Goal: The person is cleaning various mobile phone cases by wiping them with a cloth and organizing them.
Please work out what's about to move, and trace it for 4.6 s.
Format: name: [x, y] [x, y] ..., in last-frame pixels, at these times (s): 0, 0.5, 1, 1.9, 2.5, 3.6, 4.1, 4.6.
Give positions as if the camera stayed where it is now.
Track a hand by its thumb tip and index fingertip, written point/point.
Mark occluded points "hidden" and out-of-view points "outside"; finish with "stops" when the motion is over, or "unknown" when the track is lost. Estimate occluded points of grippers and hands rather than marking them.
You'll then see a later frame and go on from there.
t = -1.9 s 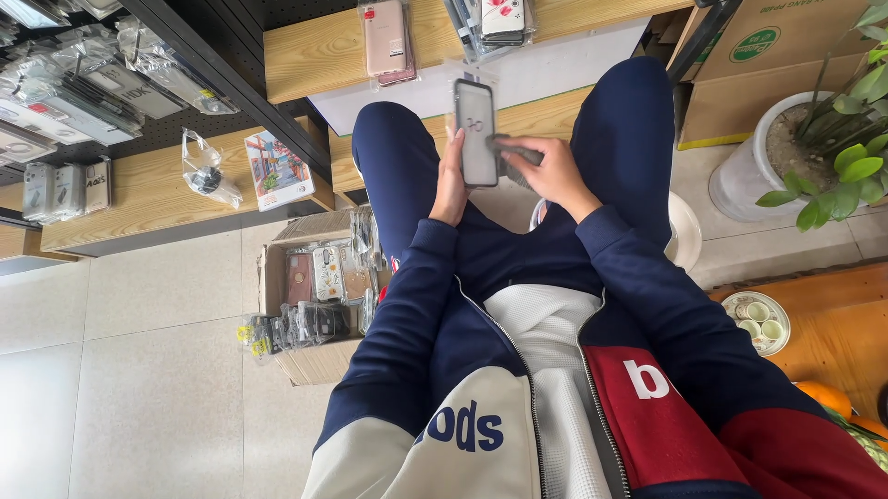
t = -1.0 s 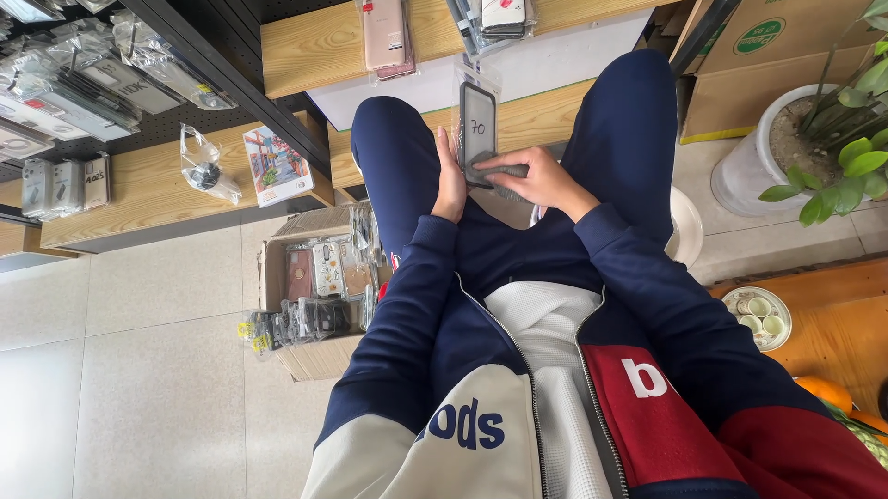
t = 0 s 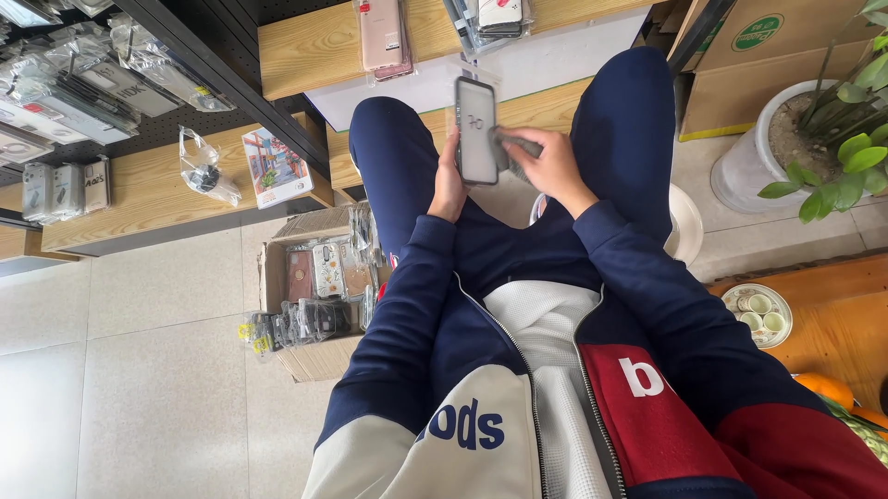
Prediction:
dark blue phone case in clear plastic sleeve: [477, 132] [503, 157] [497, 146] [513, 164] [507, 162] [491, 144] stops
gray cleaning cloth: [515, 150] [523, 130] [528, 139] [537, 125] [526, 131] [509, 158] [535, 139] [511, 148]
left hand: [457, 116]/[469, 121] [485, 119]/[512, 129] [465, 118]/[495, 120] [490, 123]/[521, 139] [494, 121]/[512, 133] [468, 141]/[486, 139] [496, 139]/[462, 125] [476, 136]/[463, 122]
right hand: [502, 144]/[496, 133] [516, 124]/[510, 110] [515, 132]/[509, 119] [534, 118]/[527, 106] [517, 127]/[514, 115] [491, 160]/[484, 148] [516, 126]/[512, 114] [499, 147]/[491, 135]

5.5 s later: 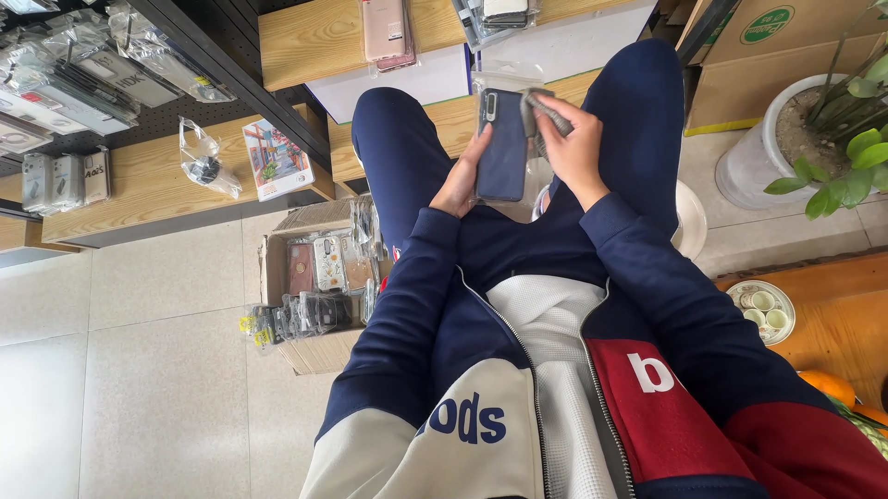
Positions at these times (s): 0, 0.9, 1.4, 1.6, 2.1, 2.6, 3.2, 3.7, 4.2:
dark blue phone case in clear plastic sleeve: [502, 144] [507, 167] [489, 143] [510, 162] [509, 162] [492, 148] [438, 132] [463, 120] outside
gray cleaning cloth: [540, 116] [522, 130] [504, 153] [534, 124] [532, 127] [506, 159] [515, 168] [509, 181] [535, 56]
left hand: [489, 126]/[491, 117] [502, 129]/[523, 147] [477, 118]/[502, 127] [507, 128]/[528, 143] [504, 124]/[520, 136] [482, 119]/[499, 130] [413, 118]/[440, 108] [433, 121]/[447, 103] [431, 127]/[440, 110]
right hand: [536, 111]/[530, 96] [516, 127]/[510, 114] [494, 156]/[488, 142] [526, 119]/[524, 105] [523, 122]/[521, 108] [492, 166]/[489, 151] [501, 137]/[505, 149] [492, 147]/[488, 156] outside/[536, 19]

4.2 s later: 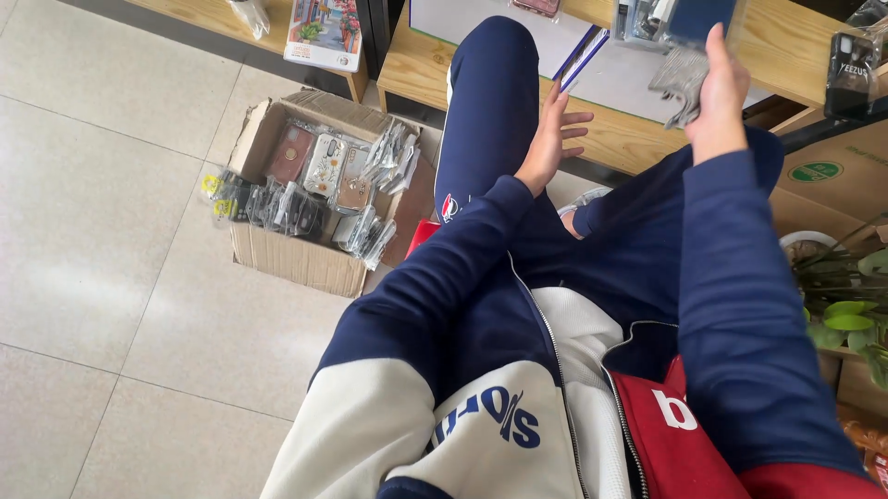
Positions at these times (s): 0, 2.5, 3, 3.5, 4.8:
gray cleaning cloth: [680, 83] [641, 166] [643, 166] [655, 143] [657, 152]
right hand: [716, 23]/[704, 48] [666, 137]/[667, 133] [668, 136]/[667, 131] [682, 133]/[685, 137] [643, 139]/[656, 132]

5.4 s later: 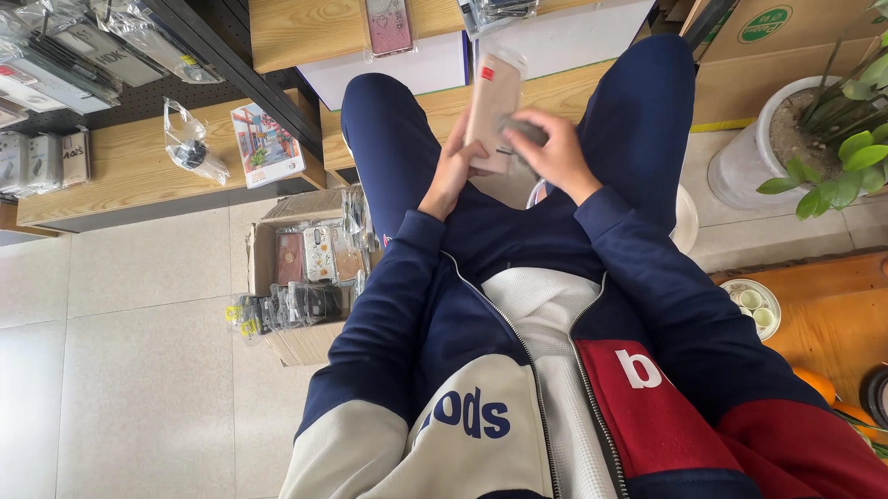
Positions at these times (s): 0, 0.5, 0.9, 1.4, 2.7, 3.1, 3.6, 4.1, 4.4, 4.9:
gray cleaning cloth: [523, 134] [539, 117] [515, 140] [510, 148] [515, 143] [537, 121] [544, 115] [542, 116] [545, 114] [548, 113]
pale pink phone case in clear sleeve with red sticker: [493, 114] [499, 125] [487, 115] [491, 122] [491, 121] [504, 135] [508, 144] [507, 144] [511, 147] [514, 150]
left hand: [483, 152]/[476, 101] [485, 154]/[483, 105] [477, 149]/[471, 101] [485, 151]/[477, 104] [482, 149]/[473, 105] [484, 161]/[499, 110] [487, 163]/[505, 116] [488, 164]/[504, 116] [497, 165]/[503, 122] [501, 170]/[509, 126]
right hand: [505, 134]/[508, 121] [516, 113]/[521, 105] [497, 135]/[502, 125] [491, 148]/[495, 132] [492, 141]/[497, 127] [517, 118]/[520, 108] [525, 110]/[528, 101] [522, 113]/[526, 105] [528, 106]/[532, 99] [530, 105]/[534, 98]

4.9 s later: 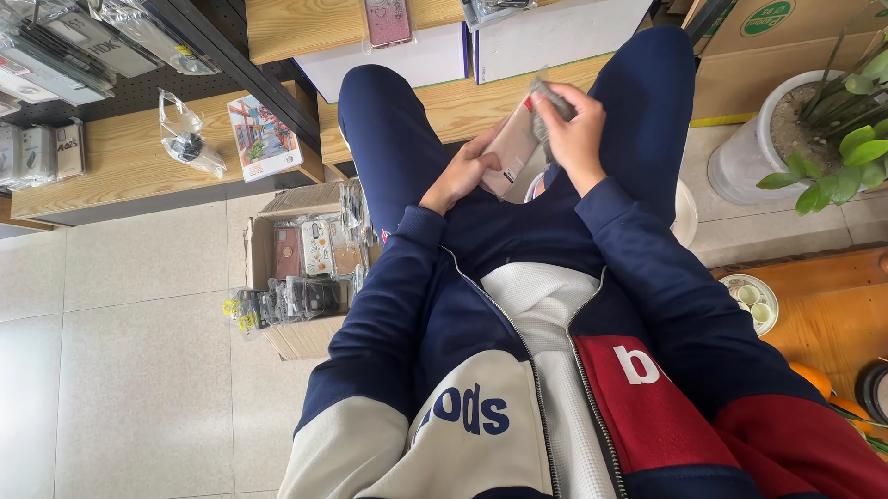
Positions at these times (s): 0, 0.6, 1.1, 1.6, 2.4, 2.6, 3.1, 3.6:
gray cleaning cloth: [549, 105] [530, 117] [517, 129] [518, 128] [505, 146] [514, 133] [518, 134] [561, 104]
pale pink phone case in clear sleeve with red sticker: [515, 143] [509, 140] [506, 129] [505, 128] [477, 102] [473, 101] [473, 97] [512, 118]
left hand: [501, 163]/[510, 119] [496, 147]/[504, 115] [471, 104]/[500, 105] [461, 104]/[498, 101] [464, 112]/[457, 85] [461, 109]/[454, 83] [458, 108]/[453, 81] [496, 126]/[500, 96]
right hand: [531, 97]/[536, 90] [509, 117]/[512, 106] [497, 133]/[497, 123] [498, 128]/[497, 118] [486, 149]/[485, 135] [496, 132]/[497, 119] [501, 125]/[501, 113] [552, 83]/[552, 77]

